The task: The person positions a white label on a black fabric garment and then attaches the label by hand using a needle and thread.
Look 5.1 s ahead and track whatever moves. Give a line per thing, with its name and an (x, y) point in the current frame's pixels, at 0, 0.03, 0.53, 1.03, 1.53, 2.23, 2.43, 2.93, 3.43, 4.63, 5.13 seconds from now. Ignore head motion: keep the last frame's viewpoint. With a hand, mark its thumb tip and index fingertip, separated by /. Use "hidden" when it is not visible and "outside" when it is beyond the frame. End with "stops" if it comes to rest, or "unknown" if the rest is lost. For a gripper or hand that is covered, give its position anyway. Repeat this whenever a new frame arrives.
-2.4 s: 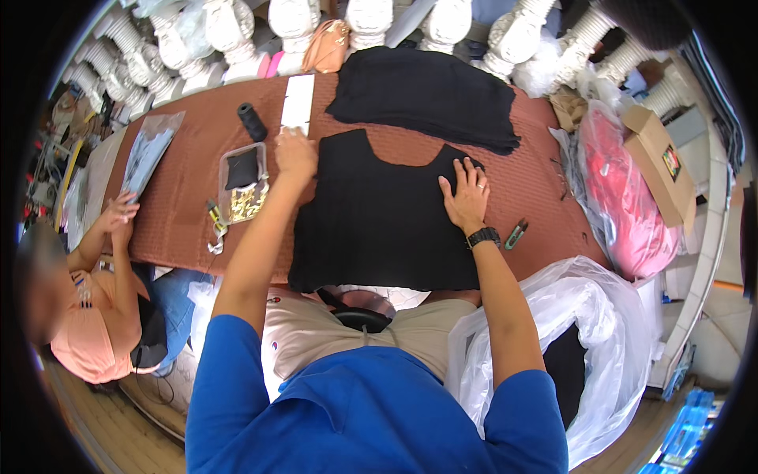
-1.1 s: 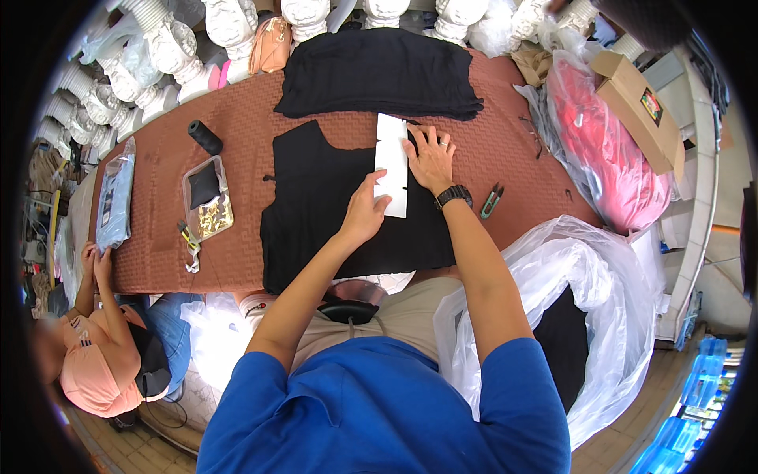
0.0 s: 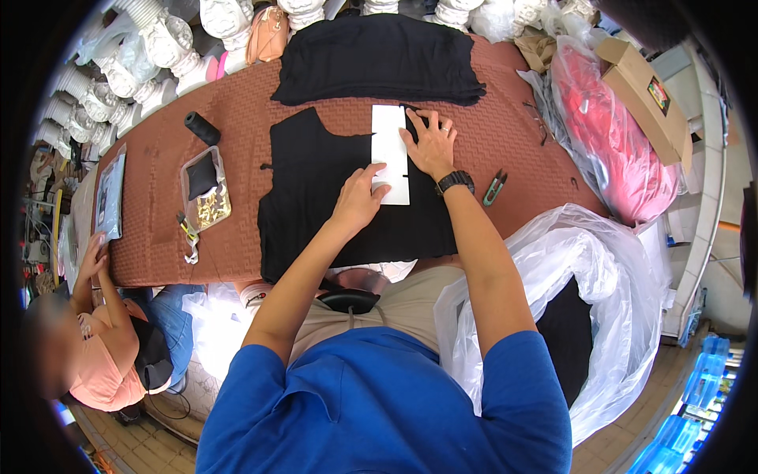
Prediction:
left hand: (387, 187)/(382, 166) (386, 189)/(381, 167) (377, 191)/(368, 163) (391, 210)/(382, 168) (391, 208)/(383, 166) (388, 200)/(383, 166) stops

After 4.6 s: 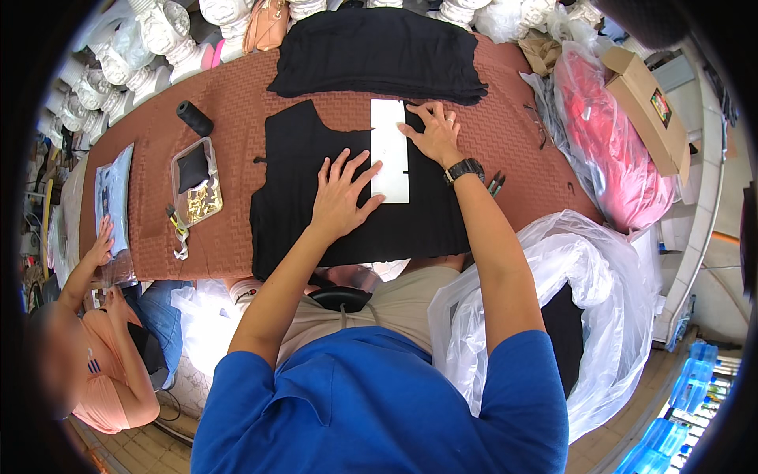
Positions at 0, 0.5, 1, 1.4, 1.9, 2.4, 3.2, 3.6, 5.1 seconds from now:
right hand: (398, 128)/(411, 108) (398, 127)/(411, 107) (399, 128)/(410, 108) (399, 128)/(410, 108) (400, 127)/(412, 108) (394, 115)/(400, 95) (210, 202)/(208, 202) (209, 198)/(209, 197) (355, 154)/(353, 148)

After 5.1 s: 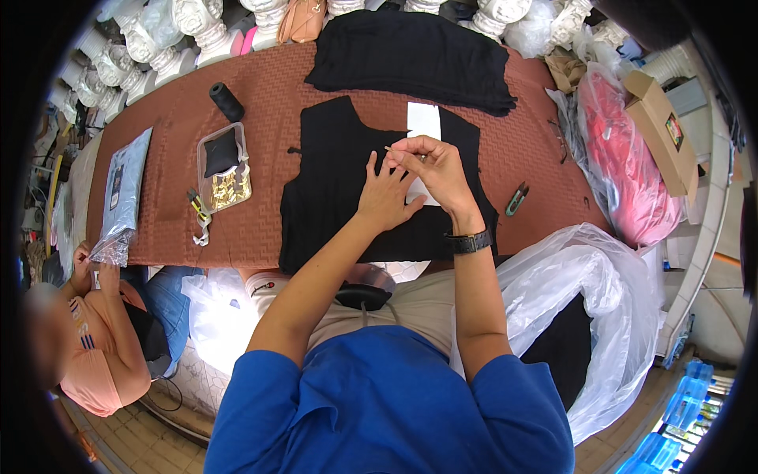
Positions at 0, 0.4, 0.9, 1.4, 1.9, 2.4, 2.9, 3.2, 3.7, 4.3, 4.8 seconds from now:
small gold metal label: (388, 149) (393, 150) (394, 152) (395, 153) (438, 135) (452, 163) (440, 167) (437, 173) stops
right hand: (398, 153)/(395, 147) (400, 154)/(396, 146) (401, 155)/(396, 148) (404, 160)/(399, 150) (439, 146)/(437, 139) (453, 162)/(454, 158) (443, 165)/(446, 162) (442, 171)/(446, 169) (442, 171)/(451, 171) stops

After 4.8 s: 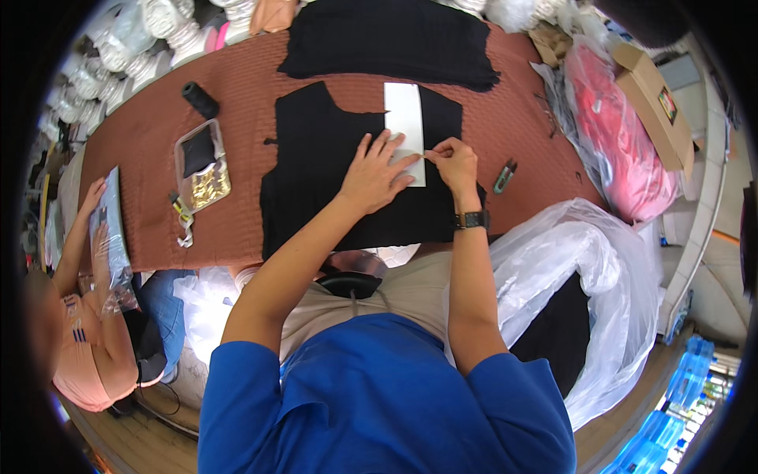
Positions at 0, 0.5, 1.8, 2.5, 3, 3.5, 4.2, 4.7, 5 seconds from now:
right hand: (429, 151)/(438, 150) (255, 158)/(258, 149) (426, 145)/(426, 140) (428, 150)/(421, 136) (427, 150)/(419, 138) (427, 149)/(420, 134) (439, 155)/(433, 145) (439, 164)/(432, 154) (436, 164)/(430, 153)

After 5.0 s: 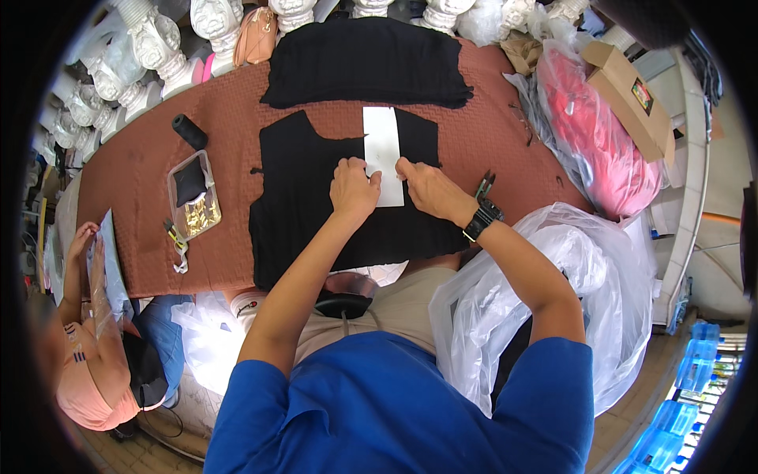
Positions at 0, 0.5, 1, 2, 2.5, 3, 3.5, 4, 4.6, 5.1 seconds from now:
white notched card template: (383, 156) (383, 156) (382, 146) (256, 84) stops
left hand: (378, 173)/(361, 166) (378, 167)/(355, 155) (373, 160)/(368, 166) (369, 152)/(377, 146) (388, 185)/(399, 177) (394, 190)/(405, 175) (405, 200)/(407, 179) stops
right hand: (414, 182)/(407, 172) (415, 182)/(410, 172) (413, 182)/(407, 171) (406, 211)/(399, 189) (398, 222)/(395, 197) (437, 164)/(432, 139) (357, 167)/(348, 149) (218, 181)/(217, 175) (197, 175)/(198, 169) (194, 176)/(194, 175)

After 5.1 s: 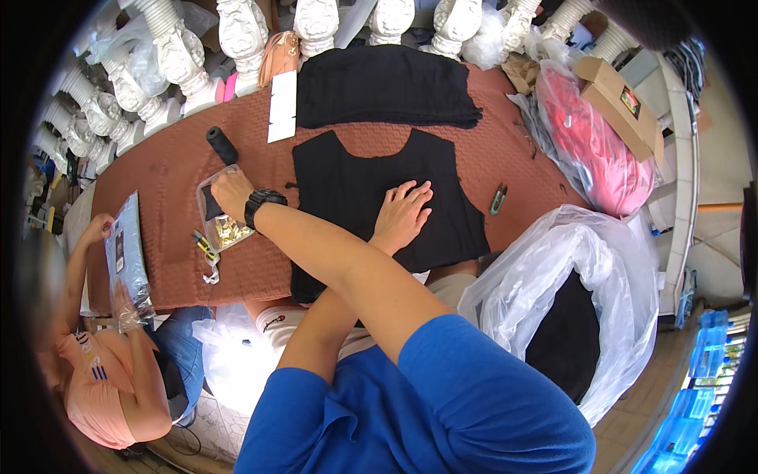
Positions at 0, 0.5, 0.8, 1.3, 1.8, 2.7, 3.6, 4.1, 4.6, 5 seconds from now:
black sleeveless garment panel: (381, 213) (381, 213) (381, 213) (381, 213) (381, 213) (381, 213) (379, 221) (381, 161) (382, 216) (381, 223)
small gold metal label: hidden hidden hidden hidden (425, 190) (425, 190) (422, 191) (386, 56) (364, 174) (375, 195)
sewing needle with black thread: hidden hidden (218, 178) (380, 167) (547, 158) (646, 189) (444, 182) (443, 50) (406, 134) (413, 186)
left hand: (428, 210)/(430, 193) (430, 209)/(431, 192) (432, 213)/(437, 193) (377, 199)/(378, 197) (337, 232)/(336, 238) (350, 231)/(348, 235) (390, 169)/(380, 161) (345, 40)/(352, 33) (353, 171)/(369, 162) (349, 178)/(369, 170)
right hand: (222, 193)/(222, 191) (222, 196)/(220, 191) (225, 175)/(229, 170) (399, 175)/(393, 173) (584, 153)/(574, 145) (655, 184)/(651, 187) (450, 181)/(452, 182) (442, 60)/(440, 65) (410, 139)/(409, 144) (426, 175)/(422, 176)

